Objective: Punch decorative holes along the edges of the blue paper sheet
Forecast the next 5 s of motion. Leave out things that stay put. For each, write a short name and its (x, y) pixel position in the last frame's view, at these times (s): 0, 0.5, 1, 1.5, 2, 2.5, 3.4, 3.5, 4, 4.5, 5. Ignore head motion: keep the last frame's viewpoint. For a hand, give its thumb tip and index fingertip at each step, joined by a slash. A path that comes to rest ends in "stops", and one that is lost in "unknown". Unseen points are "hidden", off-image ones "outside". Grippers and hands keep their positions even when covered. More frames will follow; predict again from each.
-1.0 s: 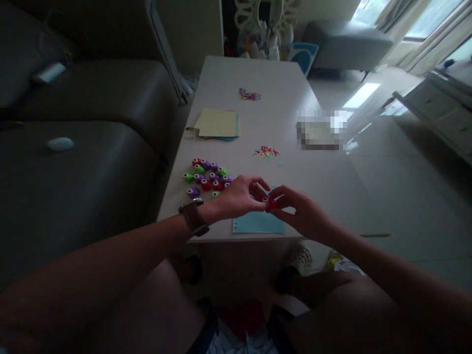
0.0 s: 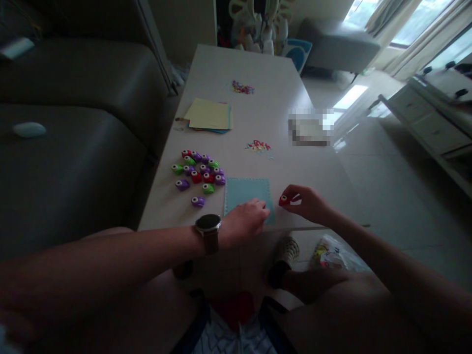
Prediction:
red craft punch: (284, 201) (281, 204) (280, 205) (279, 205) (278, 207) (277, 208) (277, 208) (277, 208) (284, 201) (296, 196) (295, 198)
left hand: (261, 221)/(262, 221) (262, 222)/(263, 224) (265, 221)/(268, 220) (266, 222)/(268, 221) (263, 227)/(268, 221) (259, 227)/(264, 220) (259, 227)/(276, 207) (260, 228)/(276, 208) (255, 230)/(267, 212) (255, 228)/(260, 220) (255, 228)/(261, 219)
right hand: (283, 206)/(283, 202) (280, 208)/(283, 204) (278, 210)/(282, 205) (278, 211)/(280, 206) (277, 204)/(280, 205) (276, 209)/(278, 209) (272, 208)/(277, 206) (272, 208)/(277, 206) (282, 200)/(286, 201) (293, 199)/(294, 196) (293, 198)/(282, 187)

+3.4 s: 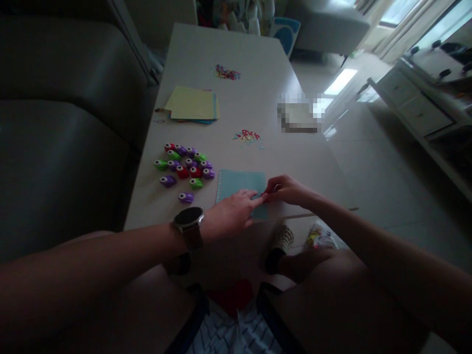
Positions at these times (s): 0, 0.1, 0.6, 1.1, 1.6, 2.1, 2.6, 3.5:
red craft punch: (268, 198) (268, 198) (277, 192) (289, 185) (287, 187) (288, 186) (288, 182) (313, 173)
left hand: (251, 218)/(267, 197) (252, 219)/(267, 198) (246, 221)/(258, 202) (247, 220)/(252, 211) (247, 220)/(252, 211) (246, 222)/(253, 208) (245, 223)/(258, 202) (244, 219)/(250, 205)
right hand: (263, 198)/(268, 196) (264, 198)/(268, 196) (273, 190)/(277, 190) (284, 188)/(285, 185) (284, 187)/(273, 177) (287, 189)/(281, 182) (289, 185)/(286, 180) (305, 175)/(305, 170)

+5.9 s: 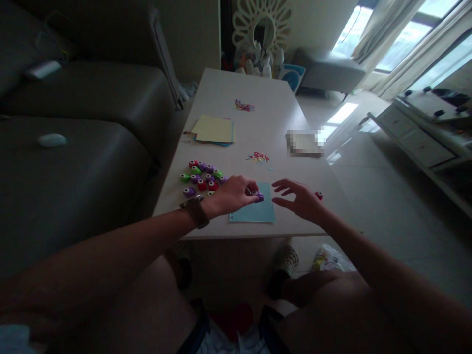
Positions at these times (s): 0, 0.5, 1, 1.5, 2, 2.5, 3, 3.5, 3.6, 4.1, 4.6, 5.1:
purple craft punch: (259, 197) (285, 189) (288, 194) (280, 204) (276, 206) (275, 207) (276, 211) (275, 212) (274, 212) (274, 211) (276, 212) (288, 206)
left hand: (261, 198)/(258, 194) (262, 226)/(267, 212) (260, 226)/(261, 229) (262, 216)/(263, 218) (261, 216)/(264, 218) (261, 216)/(264, 218) (260, 225)/(264, 222) (260, 227)/(265, 222) (260, 227)/(265, 222) (259, 225)/(270, 216) (261, 229)/(276, 211) (256, 237)/(266, 224)
right hand: (273, 200)/(273, 190) (282, 195)/(279, 189) (286, 200)/(286, 196) (277, 207)/(281, 204) (275, 209)/(280, 206) (274, 211)/(278, 207) (275, 215)/(276, 211) (274, 212)/(276, 213) (274, 212)/(275, 212) (271, 212)/(273, 212) (273, 212)/(273, 209) (284, 204)/(287, 203)

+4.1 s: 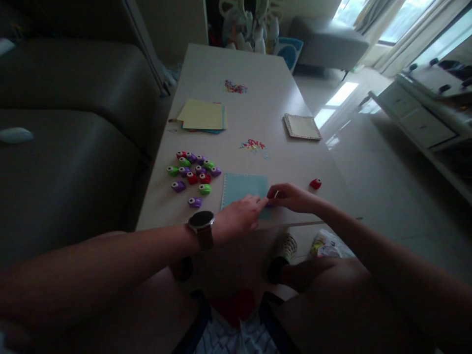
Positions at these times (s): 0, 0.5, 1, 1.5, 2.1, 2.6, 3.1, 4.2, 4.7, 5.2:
purple craft punch: (270, 203) (272, 203) (284, 196) (306, 190) hidden hidden hidden (313, 188) stops
green craft punch: (205, 189) (205, 189) (205, 189) (205, 189) (205, 189) (205, 189) hidden (272, 188) (282, 186) (277, 194)
left hand: (255, 217)/(266, 207) (257, 221)/(273, 202) (252, 229)/(263, 216) (254, 228)/(259, 221) (254, 228)/(259, 220) (253, 228)/(262, 212) (217, 185)/(221, 185) (263, 210)/(261, 194) (254, 219)/(255, 222) (255, 207)/(258, 210)
right hand: (268, 203)/(269, 203) (269, 203)/(270, 200) (281, 194)/(284, 192) (304, 189)/(305, 188) (287, 192)/(281, 185) (284, 183)/(278, 179) (284, 184)/(279, 182) (270, 197)/(267, 189) (279, 191)/(275, 185) (275, 199)/(275, 195)

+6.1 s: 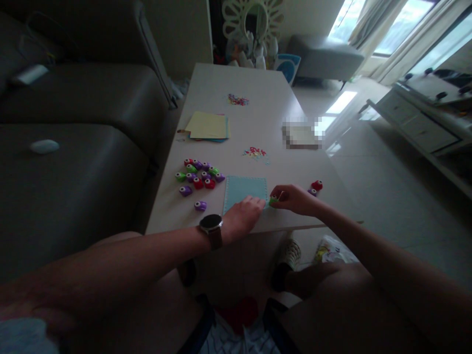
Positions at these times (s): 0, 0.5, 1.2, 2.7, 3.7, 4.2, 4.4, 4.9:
left hand: (257, 210)/(260, 212) (255, 217)/(261, 215) (254, 217)/(265, 211) (255, 237)/(261, 220) stops
right hand: (271, 205)/(273, 201) (272, 205)/(273, 205) (267, 205)/(269, 206) (280, 201)/(279, 197) (284, 189)/(279, 180) (281, 192)/(276, 190) (281, 193)/(276, 192) (281, 194)/(276, 194)

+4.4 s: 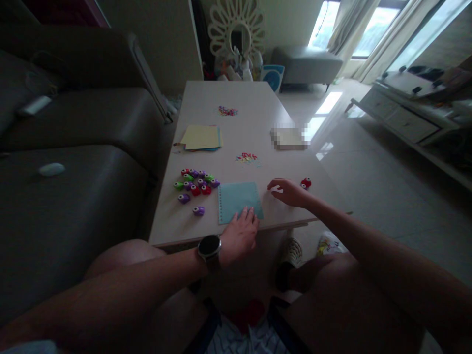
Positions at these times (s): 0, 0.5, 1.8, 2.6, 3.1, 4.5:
purple craft punch: (198, 210) (198, 210) hidden (243, 200) (257, 199) (270, 198)
left hand: (253, 239)/(256, 218) (254, 239)/(258, 216) (211, 206)/(215, 202) (244, 203)/(249, 194) (259, 211)/(255, 196) (252, 207)/(254, 209)
right hand: (273, 193)/(268, 192) (273, 194)/(269, 194) (273, 194)/(269, 195) (253, 202)/(252, 199) (257, 201)/(259, 196) (266, 200)/(267, 197)

